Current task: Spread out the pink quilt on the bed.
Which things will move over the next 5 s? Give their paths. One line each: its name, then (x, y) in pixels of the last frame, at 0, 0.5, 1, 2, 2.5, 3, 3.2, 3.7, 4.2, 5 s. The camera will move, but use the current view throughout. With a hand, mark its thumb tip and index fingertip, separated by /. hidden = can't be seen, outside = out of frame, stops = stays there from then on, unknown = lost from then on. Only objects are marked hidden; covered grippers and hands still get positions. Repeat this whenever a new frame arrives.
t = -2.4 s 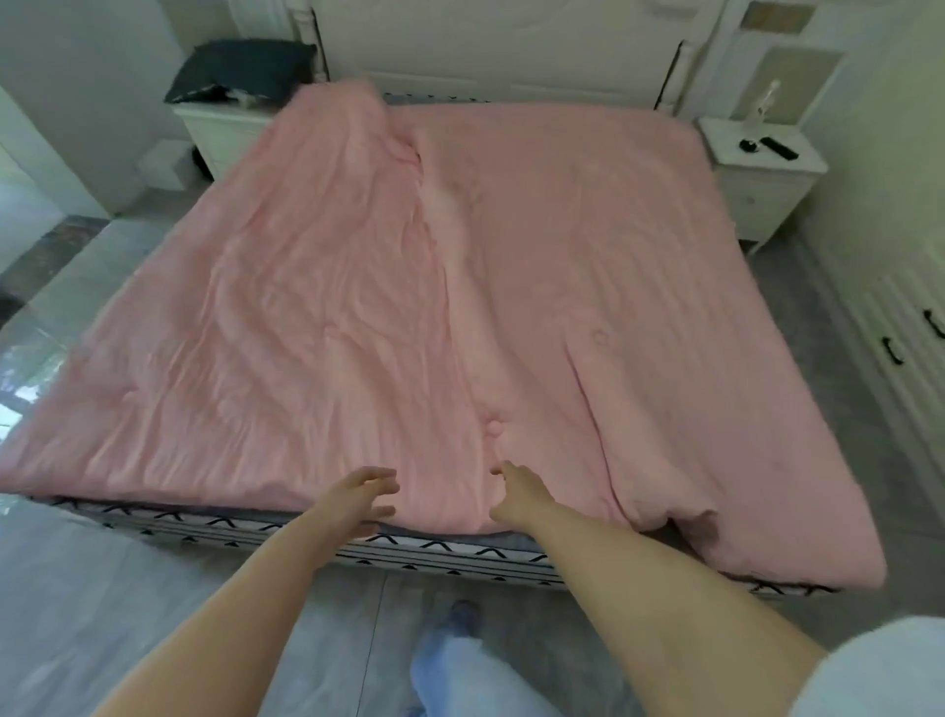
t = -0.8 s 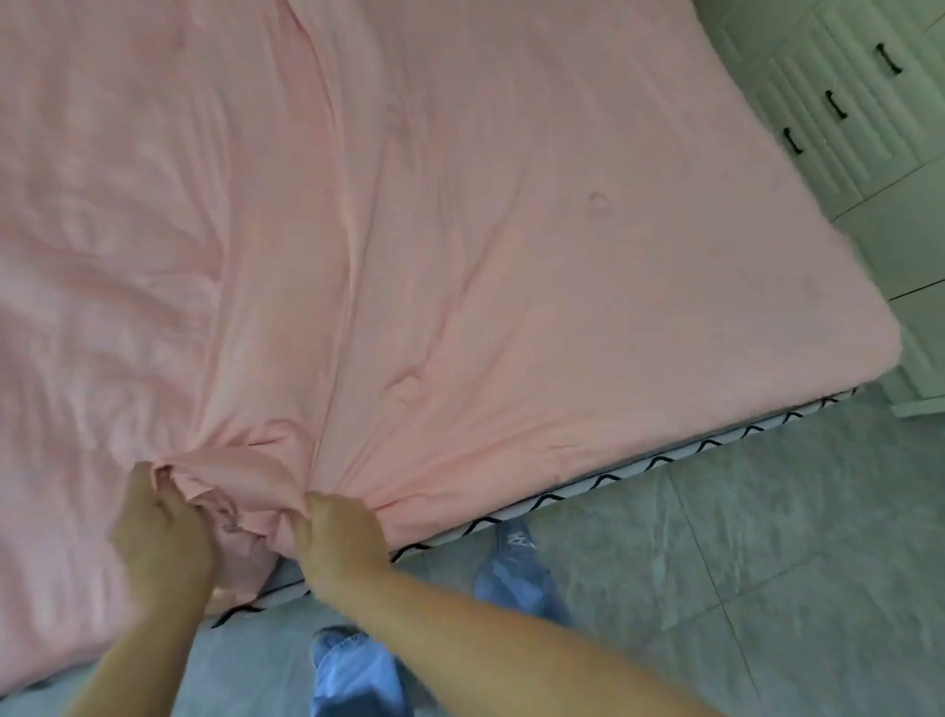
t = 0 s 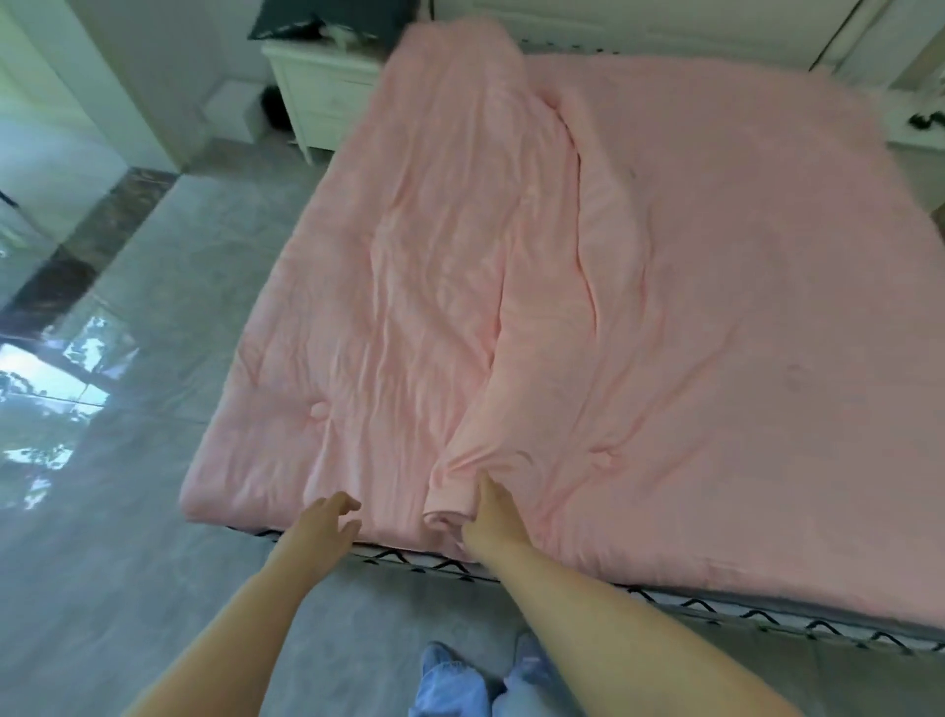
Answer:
pink quilt: (605, 325) (588, 310) (588, 310) (306, 332) (228, 337) (305, 351) (250, 339) (313, 344) (336, 339) (386, 345)
left hand: (355, 523)/(358, 506) (263, 539)/(269, 530) (127, 503)/(134, 496) (190, 454)/(198, 468) (55, 492)/(43, 493) (213, 501)/(195, 501) (132, 473)/(129, 489) (206, 515)/(227, 475) (232, 547)/(236, 532) (222, 517)/(268, 471)
right hand: (441, 527)/(470, 482) (422, 496)/(413, 457) (291, 494)/(309, 464) (261, 477)/(272, 481) (112, 512)/(113, 507) (244, 491)/(251, 489) (161, 451)/(157, 460) (256, 511)/(265, 454) (307, 548)/(310, 536) (404, 489)/(457, 522)

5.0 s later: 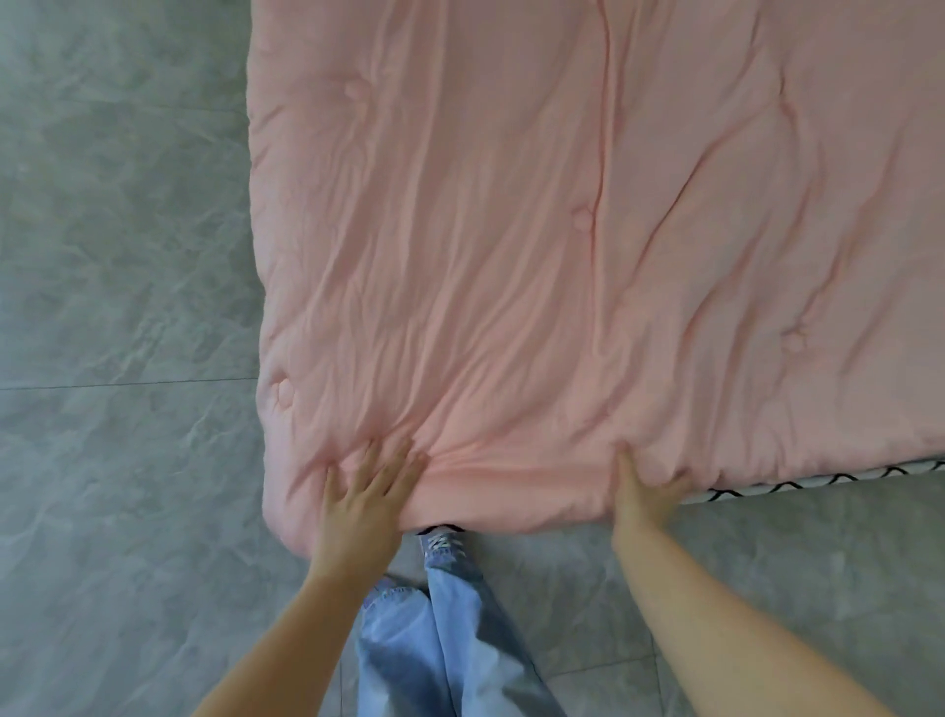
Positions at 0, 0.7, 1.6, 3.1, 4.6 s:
pink quilt: (598, 244) (592, 256) (609, 176) (682, 149) (682, 149)
left hand: (376, 530)/(416, 455) (353, 423)/(295, 421) (338, 534)/(326, 527) outside outside
right hand: (618, 439)/(680, 460) (619, 453)/(669, 421) (387, 557)/(372, 549) outside outside

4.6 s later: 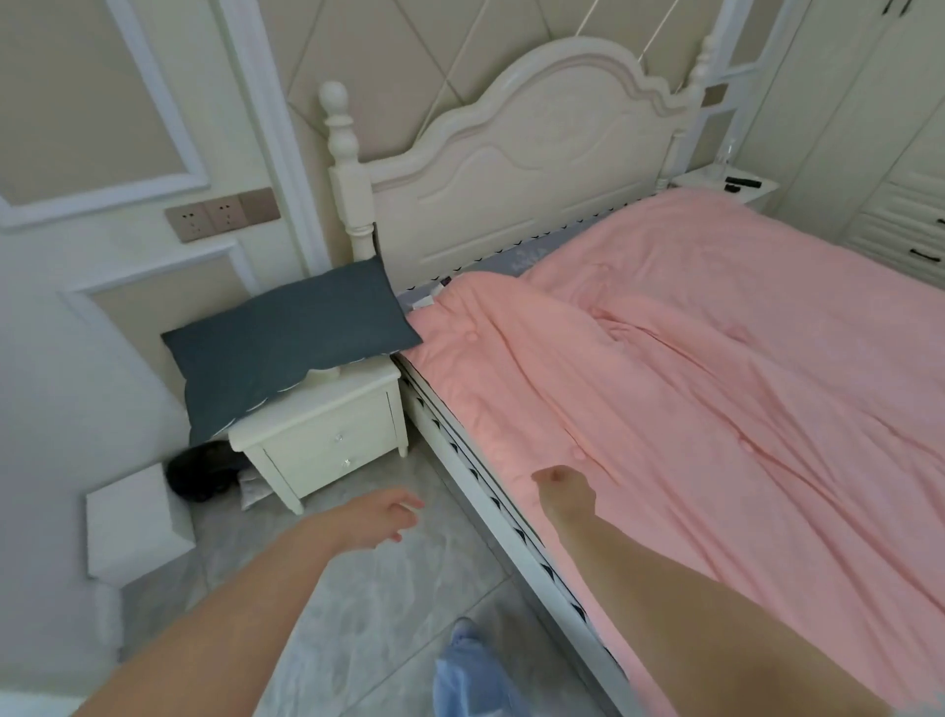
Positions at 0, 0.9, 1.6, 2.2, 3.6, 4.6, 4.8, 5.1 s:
pink quilt: (723, 407) (723, 407) (723, 407) (723, 407) (545, 291) (523, 304) (525, 309) (530, 317)
left hand: (419, 513)/(425, 504) (353, 297)/(360, 298) (419, 261)/(425, 261) (451, 254)/(447, 259) (437, 289)/(434, 301) (422, 314)/(415, 317) (410, 317)/(407, 315) (403, 321)/(403, 331)
right hand: (546, 479)/(532, 475) (460, 308)/(459, 315) (490, 284)/(488, 287) (488, 264)/(499, 253) (455, 291)/(468, 290) (415, 339)/(413, 341) (407, 344)/(409, 349) (404, 341)/(407, 348)

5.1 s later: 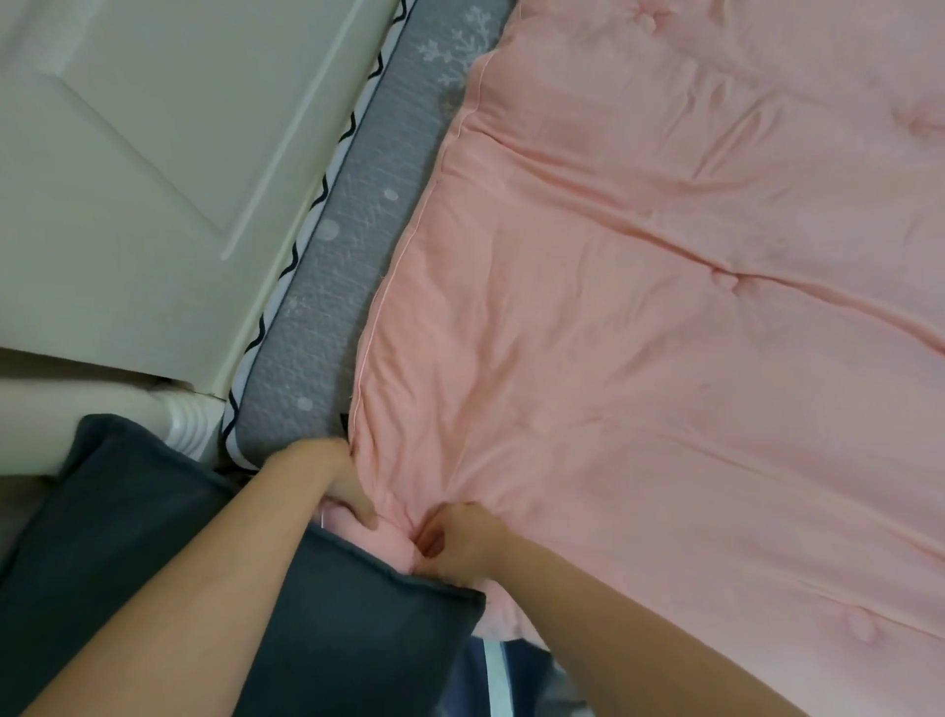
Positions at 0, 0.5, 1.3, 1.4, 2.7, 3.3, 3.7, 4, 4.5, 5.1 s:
pink quilt: (679, 333) (684, 343) (685, 298) (691, 278) (638, 211) (609, 194) (616, 229) (626, 263) (712, 319) (712, 319)
left hand: (383, 538)/(346, 473) (428, 503)/(387, 455) (409, 383)/(375, 369) (419, 346)/(378, 354) (319, 364)/(308, 378) (284, 359)/(285, 354) (310, 375)/(284, 380) (321, 379)/(292, 350) (426, 422)/(416, 363) (489, 515)/(471, 485)
right hand: (415, 566)/(417, 548) (500, 544)/(493, 542) (446, 408)/(454, 377) (436, 403)/(441, 375) (374, 249)/(402, 241) (379, 92)/(397, 136) (388, 351)/(391, 291) (391, 462)/(381, 405) (508, 530)/(498, 476) (531, 577)/(520, 522)

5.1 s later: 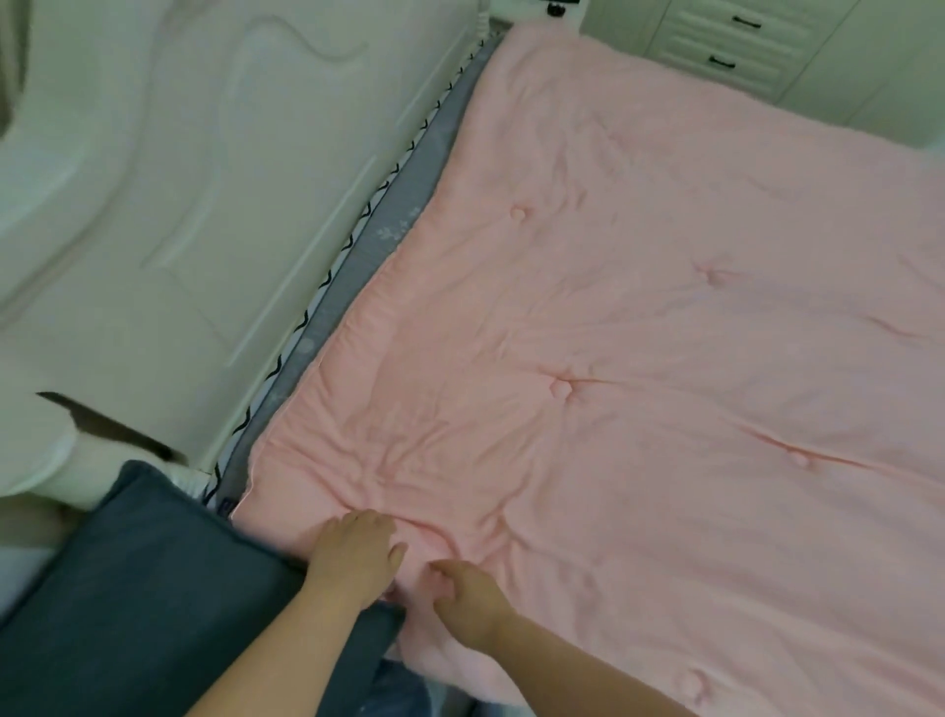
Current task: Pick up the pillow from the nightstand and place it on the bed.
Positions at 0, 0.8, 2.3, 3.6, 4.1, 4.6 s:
dark teal pillow: hidden outside hidden outside (866, 553) (846, 474)
left hand: (405, 537)/(396, 522) (79, 709)/(55, 656) unknown
right hand: (440, 592)/(436, 554) (274, 651)/(305, 606) outside unknown

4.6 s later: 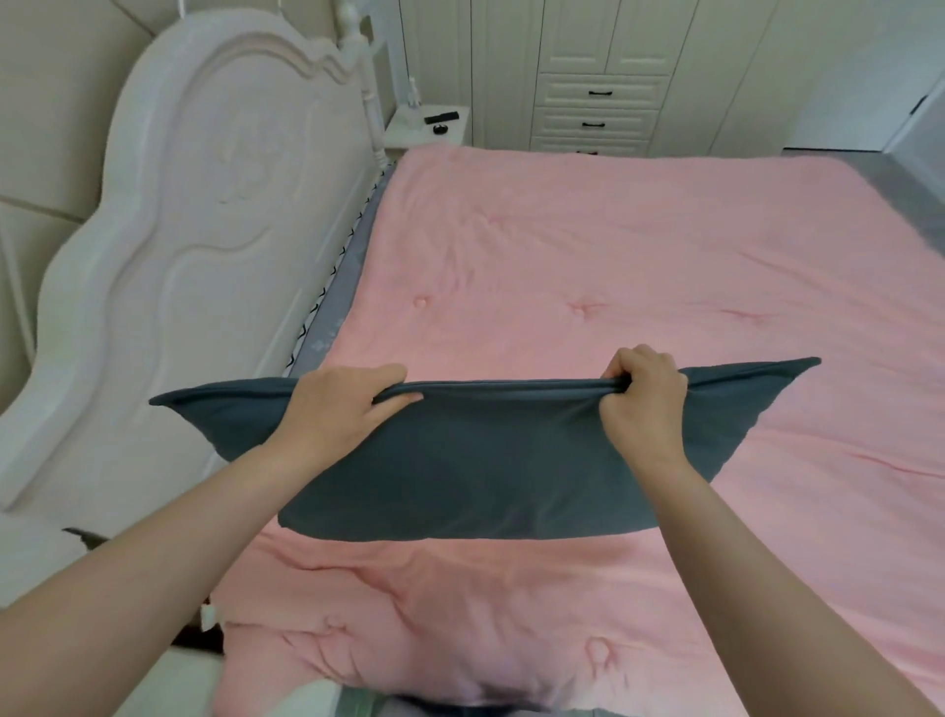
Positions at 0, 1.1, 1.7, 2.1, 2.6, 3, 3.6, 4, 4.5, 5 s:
dark teal pillow: (487, 455) (468, 428) (466, 446) (466, 446) (466, 446) (466, 446) (468, 452) (464, 450) (476, 485) (428, 440)
left hand: (419, 394)/(376, 397) (373, 430)/(347, 416) (395, 447)/(369, 427) (451, 457)/(443, 430) (452, 454)/(442, 427) (454, 444)/(445, 419) (441, 387)/(424, 386) (432, 419)/(418, 423) (431, 482)/(411, 480) (383, 435)/(371, 448)
right hand: (628, 410)/(611, 388) (383, 330)/(388, 305) (441, 393)/(445, 366) (498, 392)/(506, 361) (523, 415)/(536, 400) (500, 425)/(511, 407) (497, 428)/(506, 405) (494, 397)/(502, 368) (534, 427)/(534, 432) (473, 359)/(473, 367)

